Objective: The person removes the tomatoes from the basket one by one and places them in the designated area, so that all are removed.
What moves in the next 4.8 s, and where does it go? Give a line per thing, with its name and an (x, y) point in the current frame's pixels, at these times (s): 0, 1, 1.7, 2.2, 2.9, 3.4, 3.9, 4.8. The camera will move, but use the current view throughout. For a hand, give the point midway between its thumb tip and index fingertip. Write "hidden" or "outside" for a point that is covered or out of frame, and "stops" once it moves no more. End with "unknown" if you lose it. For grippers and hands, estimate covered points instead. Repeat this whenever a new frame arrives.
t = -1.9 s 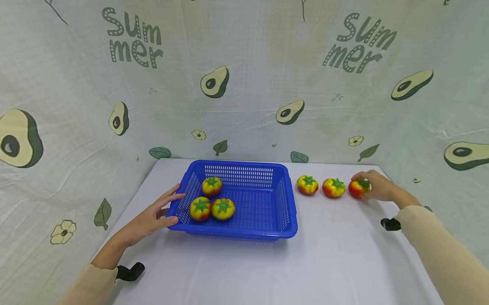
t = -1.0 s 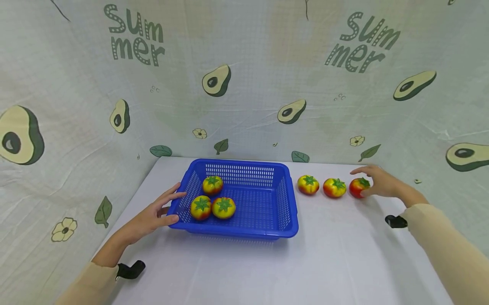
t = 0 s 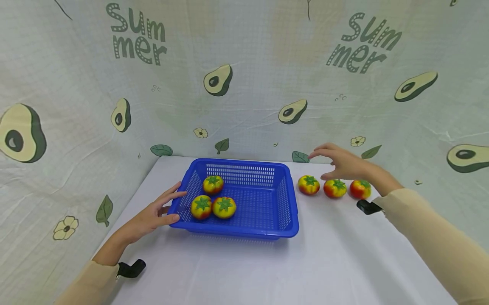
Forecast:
yellow-red toy tomato: (225, 208) (225, 208) (225, 208) (225, 208) (225, 208) (221, 207) (222, 207) (244, 186)
right hand: (318, 170) (261, 174) (231, 187) (223, 193) (220, 207) (219, 211) (219, 211) (240, 191)

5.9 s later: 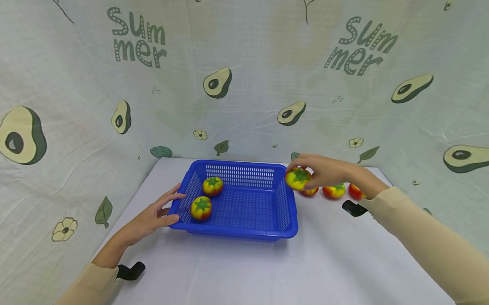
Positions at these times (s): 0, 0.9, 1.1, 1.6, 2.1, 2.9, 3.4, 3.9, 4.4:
yellow-red toy tomato: (298, 179) (315, 188) (317, 193) (318, 201) (318, 209) (316, 210) (316, 210) (317, 205) (317, 205)
right hand: (298, 182) (315, 191) (317, 197) (317, 205) (317, 211) (316, 213) (314, 214) (316, 203) (286, 183)

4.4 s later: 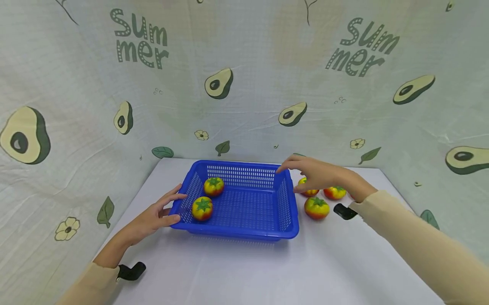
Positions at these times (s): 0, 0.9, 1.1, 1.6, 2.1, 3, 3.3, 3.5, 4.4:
yellow-red toy tomato: (202, 208) (202, 208) (202, 208) (202, 208) (202, 208) (215, 203) (223, 198) (230, 193) (282, 176)
right hand: (287, 184) (219, 195) (214, 197) (206, 204) (200, 210) (213, 207) (221, 200) (228, 195) (284, 179)

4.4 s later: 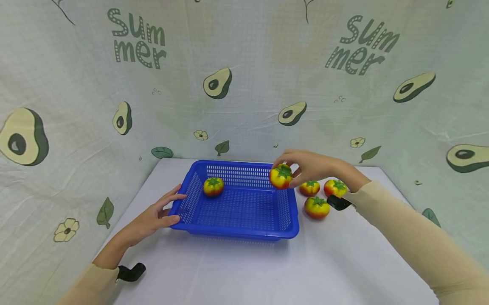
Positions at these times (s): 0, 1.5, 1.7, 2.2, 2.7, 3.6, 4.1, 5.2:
yellow-red toy tomato: (281, 176) (346, 200) (347, 203) (347, 206) stops
right hand: (283, 179) (349, 202) (349, 206) (349, 208) (348, 209) (348, 210) (350, 205) (290, 167)

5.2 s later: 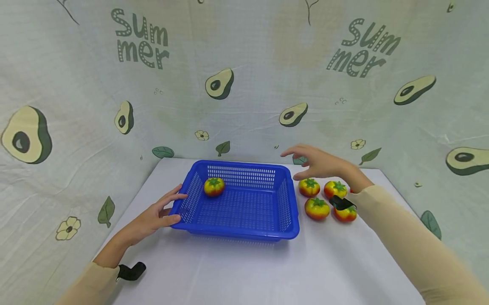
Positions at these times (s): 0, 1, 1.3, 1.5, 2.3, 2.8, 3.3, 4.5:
yellow-red toy tomato: (214, 187) (214, 187) (214, 187) (214, 187) (213, 187) (212, 189) (212, 190) (240, 172)
right hand: (290, 168) (243, 171) (228, 177) (220, 181) (211, 189) (210, 192) (210, 193) (237, 175)

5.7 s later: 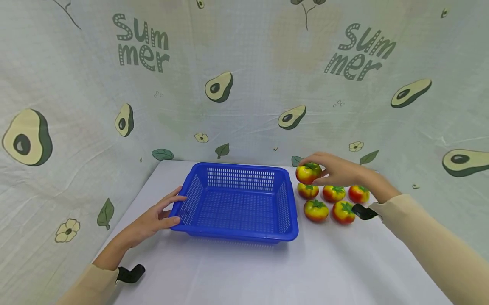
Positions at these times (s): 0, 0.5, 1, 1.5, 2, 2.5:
yellow-red toy tomato: (309, 173) (332, 178) (353, 186) (363, 195) (369, 201) (371, 205)
right hand: (309, 176) (334, 183) (354, 191) (365, 199) (371, 205) (372, 209)

